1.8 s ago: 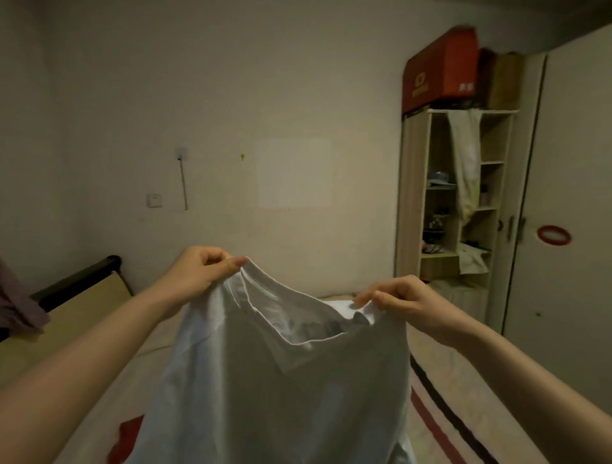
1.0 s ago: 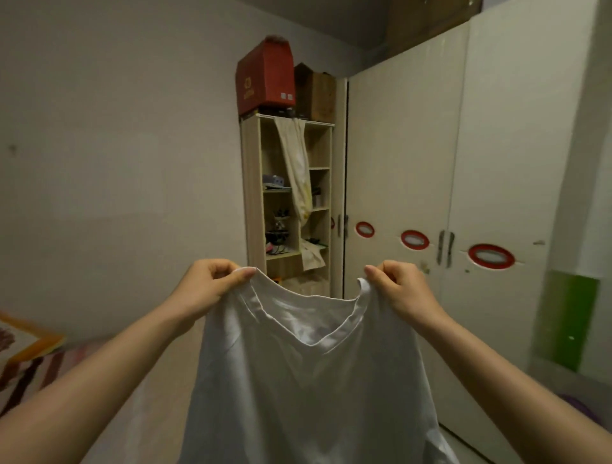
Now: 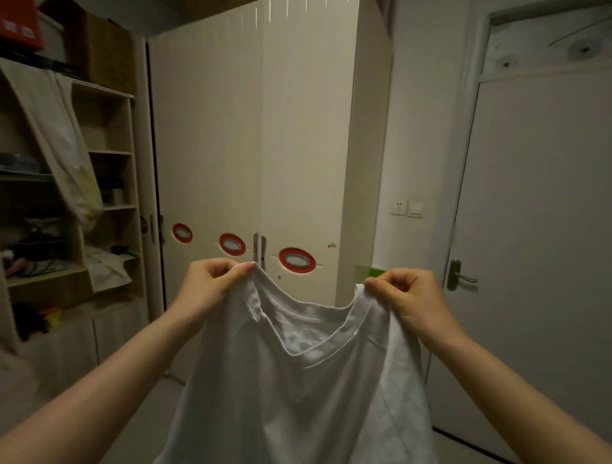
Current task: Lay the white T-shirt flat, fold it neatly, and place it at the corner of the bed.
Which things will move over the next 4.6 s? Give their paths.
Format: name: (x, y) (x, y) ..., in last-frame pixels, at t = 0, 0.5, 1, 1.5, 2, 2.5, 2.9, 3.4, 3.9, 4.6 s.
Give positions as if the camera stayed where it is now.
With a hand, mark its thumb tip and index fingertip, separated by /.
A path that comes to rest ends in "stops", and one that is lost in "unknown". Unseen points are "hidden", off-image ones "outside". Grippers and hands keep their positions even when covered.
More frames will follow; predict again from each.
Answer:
white T-shirt: (301, 387) (323, 327) (270, 295) (187, 305) (88, 317) outside outside outside outside outside
left hand: (255, 261)/(253, 277) (288, 245)/(284, 255) (246, 232)/(243, 241) (160, 242)/(157, 254) (55, 245)/(50, 259) outside outside outside outside outside
right hand: (363, 279)/(365, 291) (354, 251)/(358, 260) (290, 232)/(293, 238) (205, 225)/(208, 231) (108, 224)/(110, 231) (2, 222)/(8, 232) outside outside outside outside

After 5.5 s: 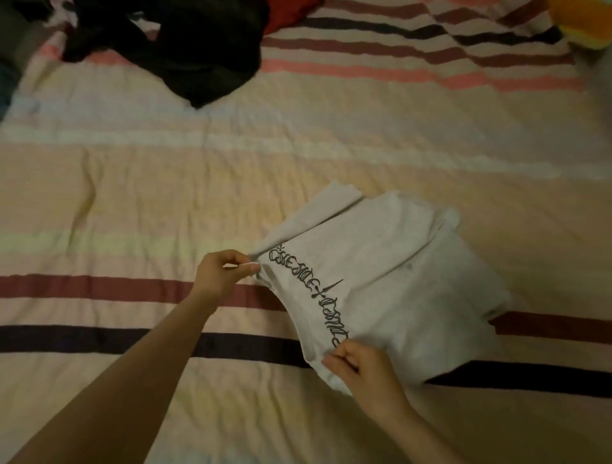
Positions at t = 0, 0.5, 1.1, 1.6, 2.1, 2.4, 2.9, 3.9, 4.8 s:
white T-shirt: (382, 285) (305, 331) (248, 337) (246, 337) (235, 365) (232, 373) (216, 376) (213, 374) outside
left hand: (259, 267)/(252, 268) (182, 308)/(183, 299) (151, 319)/(150, 307) (138, 387)/(132, 381) (193, 444)/(194, 448) (177, 456)/(188, 457) (142, 448)/(144, 450) (134, 429)/(127, 439) unknown
right hand: (322, 356)/(337, 371) (192, 416)/(215, 417) (135, 435)/(153, 435) (143, 395)/(154, 396) (145, 329)/(137, 320) (135, 327)/(141, 320) (117, 305)/(127, 299) (114, 289)/(116, 284) unknown

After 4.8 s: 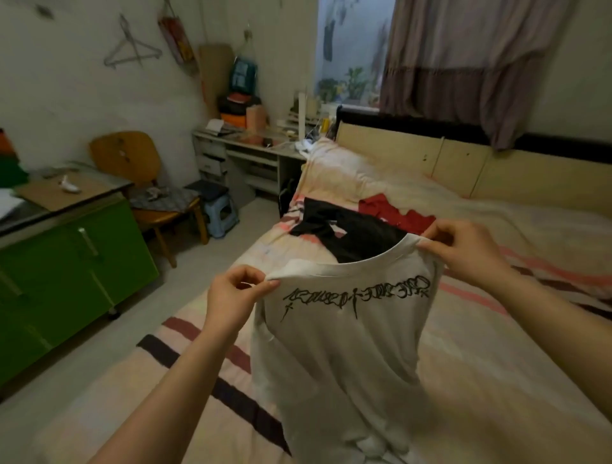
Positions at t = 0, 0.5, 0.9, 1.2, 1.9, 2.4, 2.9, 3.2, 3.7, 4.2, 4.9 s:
white T-shirt: (349, 354) (318, 303) (231, 276) (247, 329) (346, 436) outside outside outside outside outside outside
left hand: (277, 278)/(269, 284) (234, 172)/(242, 186) (133, 137)/(143, 137) (220, 252)/(225, 249) outside outside outside outside outside outside outside
right hand: (414, 242)/(418, 245) (405, 163)/(414, 168) (328, 135)/(330, 136) (325, 206)/(326, 208) (442, 377)/(441, 372) outside outside outside outside outside outside

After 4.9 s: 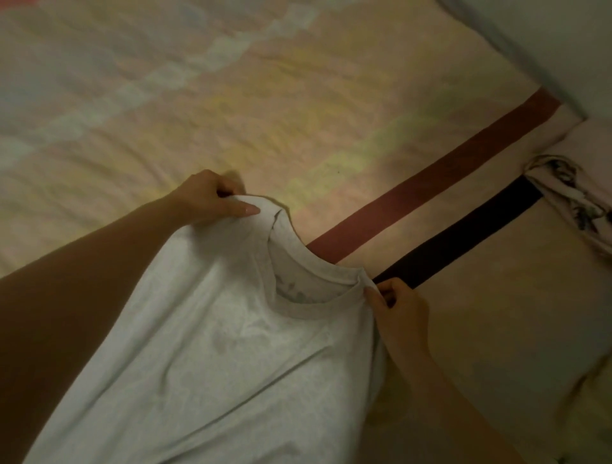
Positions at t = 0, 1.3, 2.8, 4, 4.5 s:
white T-shirt: (215, 364) (147, 348) (128, 325) (148, 265) (125, 267)
left hand: (259, 207)/(242, 210) (138, 222)/(133, 252) (4, 162)/(11, 174) (19, 180)/(27, 198) outside/(23, 187)
right hand: (367, 285)/(371, 291) (246, 199)/(252, 206) (255, 196)/(256, 203) (106, 126)/(114, 130) (48, 113)/(54, 121)

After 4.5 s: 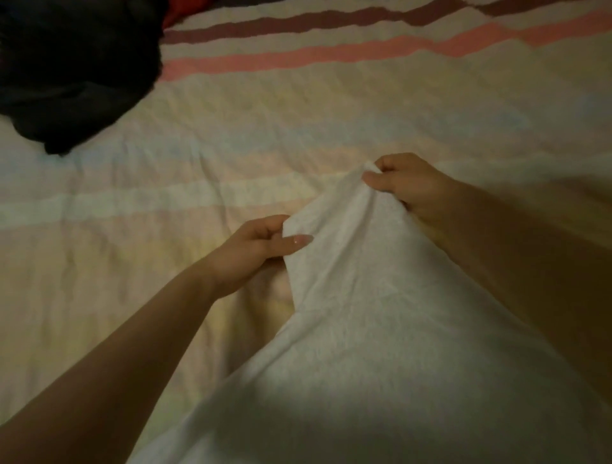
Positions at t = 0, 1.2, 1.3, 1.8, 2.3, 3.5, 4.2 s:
white T-shirt: (382, 383) (377, 377) (375, 377) (369, 381) (397, 425) outside outside
left hand: (307, 242)/(314, 240) (308, 228)/(297, 238) (307, 221)/(297, 230) (303, 230)/(289, 229) (371, 286)/(368, 238) (578, 367)/(568, 358) (574, 355)/(564, 331)
right hand: (359, 174)/(363, 184) (370, 171)/(379, 178) (368, 170)/(380, 178) (381, 210)/(390, 199) (432, 267)/(438, 241) outside outside

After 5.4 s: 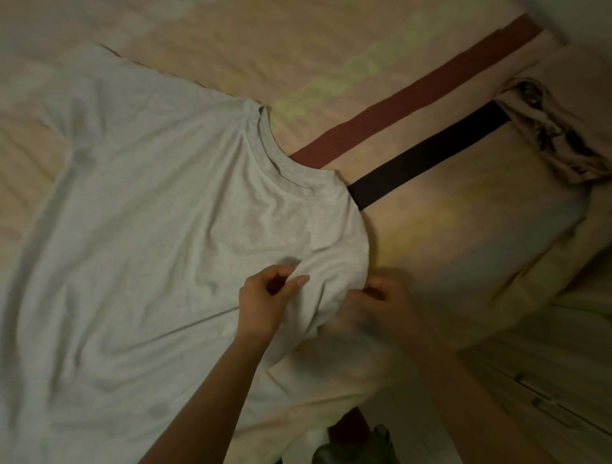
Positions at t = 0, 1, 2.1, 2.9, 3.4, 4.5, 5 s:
white T-shirt: (158, 263) (172, 284) (176, 282) (226, 268) (230, 220) (232, 150) (241, 184)
left hand: (305, 276)/(300, 278) (325, 391)/(309, 388) (334, 406)/(314, 354) (245, 137)/(247, 107) (245, 99)/(245, 92) (330, 145)/(330, 111) (392, 217)/(377, 172)
right hand: (347, 293)/(349, 296) (382, 339)/(375, 339) (398, 345)/(403, 340) (325, 188)/(333, 177) (334, 173)/(335, 177) (392, 204)/(398, 190) (445, 213)/(451, 211)

